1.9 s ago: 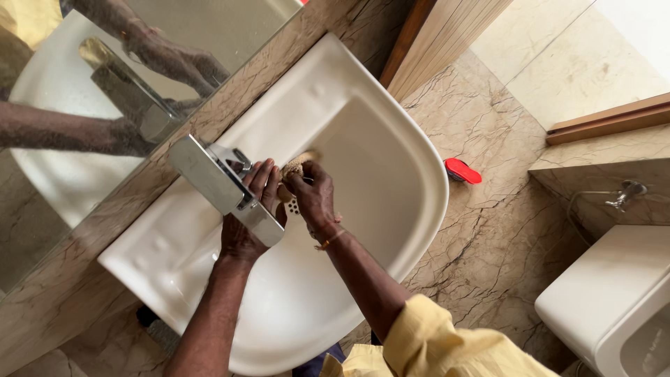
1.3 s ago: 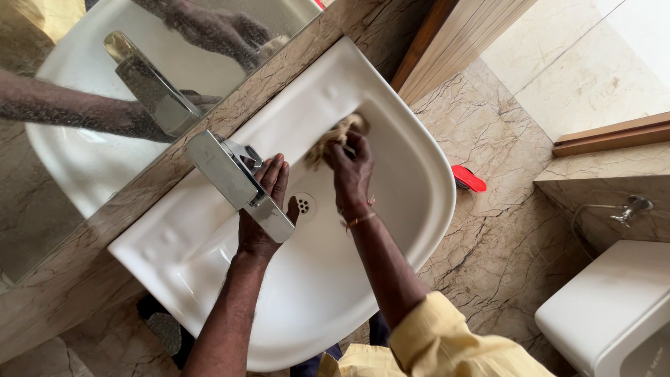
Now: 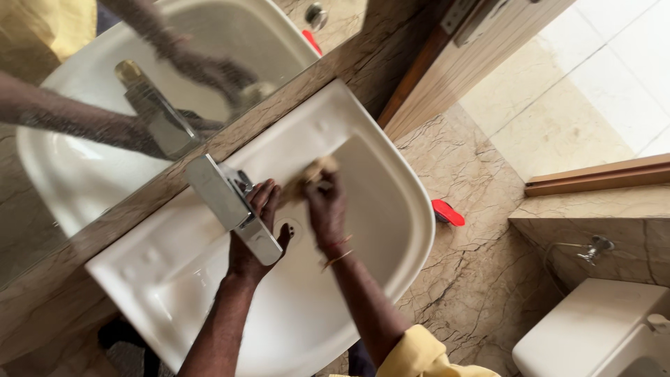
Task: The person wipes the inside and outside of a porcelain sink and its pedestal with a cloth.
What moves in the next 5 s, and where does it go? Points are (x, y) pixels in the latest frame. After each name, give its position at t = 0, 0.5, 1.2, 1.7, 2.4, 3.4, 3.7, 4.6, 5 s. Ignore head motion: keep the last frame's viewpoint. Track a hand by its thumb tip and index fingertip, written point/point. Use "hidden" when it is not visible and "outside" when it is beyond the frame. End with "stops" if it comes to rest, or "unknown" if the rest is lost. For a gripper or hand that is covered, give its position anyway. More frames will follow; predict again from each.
beige cleaning cloth: (313, 175) (323, 171) (301, 195) (300, 189) (333, 164) (310, 191) (346, 155) (335, 103) (299, 134)
left hand: (289, 226)/(276, 187) (290, 223)/(279, 184) (282, 222)/(281, 179) (284, 214)/(284, 176) (282, 212)/(284, 174) (290, 217)/(287, 179) (292, 223)/(288, 177) (289, 218)/(283, 179) (292, 227)/(283, 182)
right hand: (306, 184)/(315, 172) (314, 181)/(326, 168) (301, 196)/(308, 182) (293, 197)/(301, 184) (324, 170)/(337, 151) (307, 187)/(316, 180) (340, 161)/(348, 147) (318, 120)/(314, 118) (298, 151)/(295, 133)

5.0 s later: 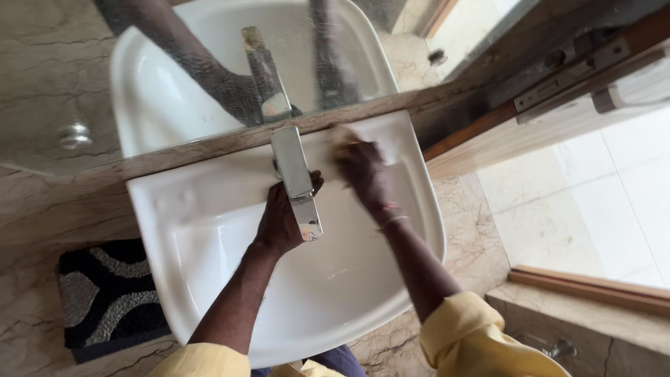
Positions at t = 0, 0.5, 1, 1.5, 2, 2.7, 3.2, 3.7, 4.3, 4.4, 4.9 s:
beige cleaning cloth: (347, 143) (360, 140) (361, 133) (381, 128) (378, 136) (401, 130) (401, 127) (405, 127) (412, 142) (407, 138) (408, 146)
left hand: (312, 221)/(319, 180) (313, 220)/(320, 182) (315, 212)/(318, 181) (310, 211)/(313, 181) (302, 214)/(314, 186) (327, 202)/(329, 180) (335, 192)/(333, 170) (383, 178)/(373, 142) (387, 180)/(376, 144) (388, 180)/(375, 144) (388, 186)/(376, 146)
right hand: (341, 157)/(343, 142) (377, 136)/(364, 131) (352, 139)/(350, 133) (372, 140)/(371, 135) (371, 148)/(380, 129) (398, 147)/(401, 135) (403, 141)/(403, 133) (411, 146)/(412, 136) (415, 156)/(416, 147) (416, 157)/(416, 147) (417, 166)/(415, 159)

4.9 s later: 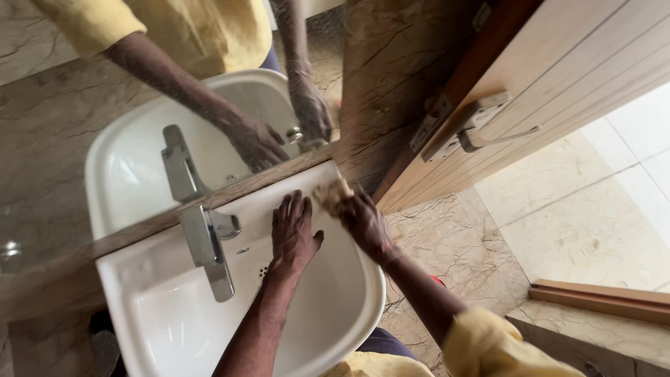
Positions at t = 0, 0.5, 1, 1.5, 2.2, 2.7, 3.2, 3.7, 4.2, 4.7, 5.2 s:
beige cleaning cloth: (333, 196) (336, 196) (335, 190) (337, 199) (323, 176) (289, 184) (272, 179) (255, 187) (285, 181) (283, 176) (297, 170)
left hand: (321, 235)/(305, 198) (321, 231)/(306, 192) (321, 228)/(306, 189) (322, 232)/(308, 193) (321, 234)/(305, 195) (296, 278)/(289, 265) (249, 296)/(248, 281) (231, 299)/(232, 289) (242, 306)/(245, 289) (245, 302)/(248, 287) (249, 300)/(250, 287)
right hand: (342, 214)/(342, 207) (346, 216)/(347, 206) (343, 209)/(344, 199) (344, 216)/(344, 206) (329, 186)/(328, 170) (273, 200)/(274, 179) (251, 189)/(247, 186) (248, 197)/(242, 186) (268, 189)/(268, 178) (269, 187)/(268, 174) (284, 185)/(286, 170)

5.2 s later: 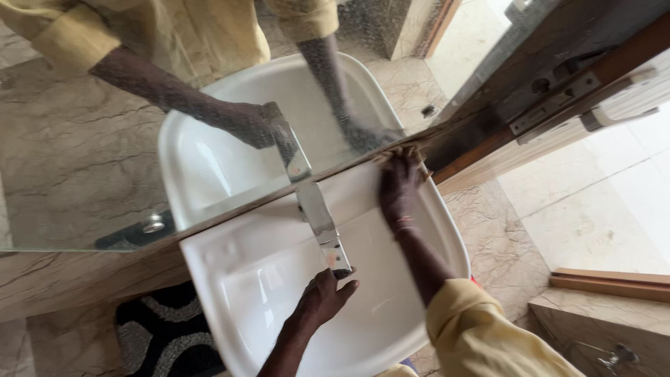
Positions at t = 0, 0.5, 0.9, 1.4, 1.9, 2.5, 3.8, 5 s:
beige cleaning cloth: (401, 157) (389, 158) (376, 167) (413, 204) (429, 213) (433, 223) (427, 202) (427, 203)
left hand: (356, 286)/(349, 274) (371, 275)/(366, 260) (386, 235)/(381, 221) (387, 208)/(378, 179) (393, 199)/(382, 170) (394, 198)/(383, 166) (396, 199)/(384, 162) (400, 199)/(384, 160)
right hand: (386, 172)/(389, 157) (374, 172)/(386, 152) (374, 166)/(395, 149) (413, 180)/(419, 167) (420, 214)/(413, 202) (428, 205)/(432, 196) (426, 179)/(430, 178) (433, 194)/(446, 177)

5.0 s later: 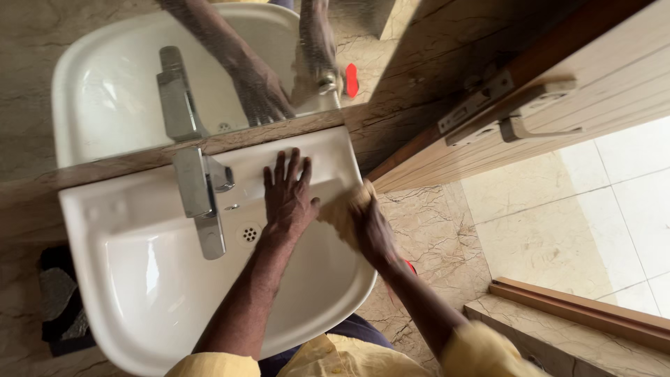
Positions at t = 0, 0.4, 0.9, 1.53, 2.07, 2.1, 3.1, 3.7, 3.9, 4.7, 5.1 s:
beige cleaning cloth: (347, 214) (339, 208) (341, 190) (342, 218) (338, 197) (340, 206) (340, 193) (337, 198) (338, 188) (345, 234) (339, 191)
right hand: (353, 206)/(375, 189) (344, 226)/(354, 192) (350, 205)/(356, 176) (345, 234)/(361, 198) (337, 213)/(352, 174) (339, 223)/(354, 184) (335, 203)/(350, 160) (336, 208)/(349, 164) (335, 202)/(348, 161) (345, 251)/(363, 211) (334, 201)/(347, 161)

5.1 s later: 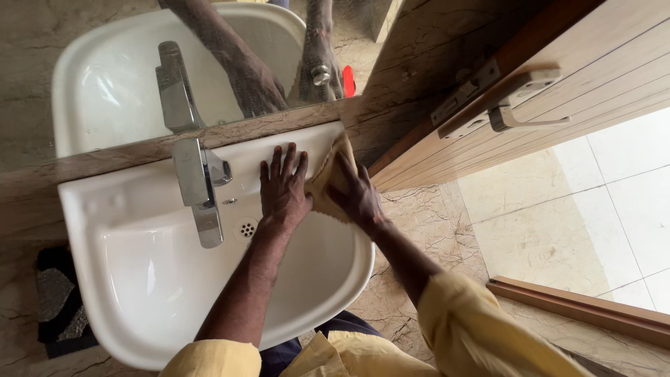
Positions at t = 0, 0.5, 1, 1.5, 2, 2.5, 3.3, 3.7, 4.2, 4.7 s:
beige cleaning cloth: (332, 182) (332, 179) (332, 206) (338, 233) (334, 207) (332, 167) (333, 190) (337, 182) (340, 217) (327, 140)
right hand: (327, 192)/(340, 152) (326, 188)/(338, 145) (335, 214)/(348, 172) (338, 246)/(357, 206) (336, 228)/(354, 185) (327, 185)/(341, 137) (333, 210)/(351, 169) (337, 181)/(347, 146) (354, 229)/(360, 200) (338, 123)/(350, 122)

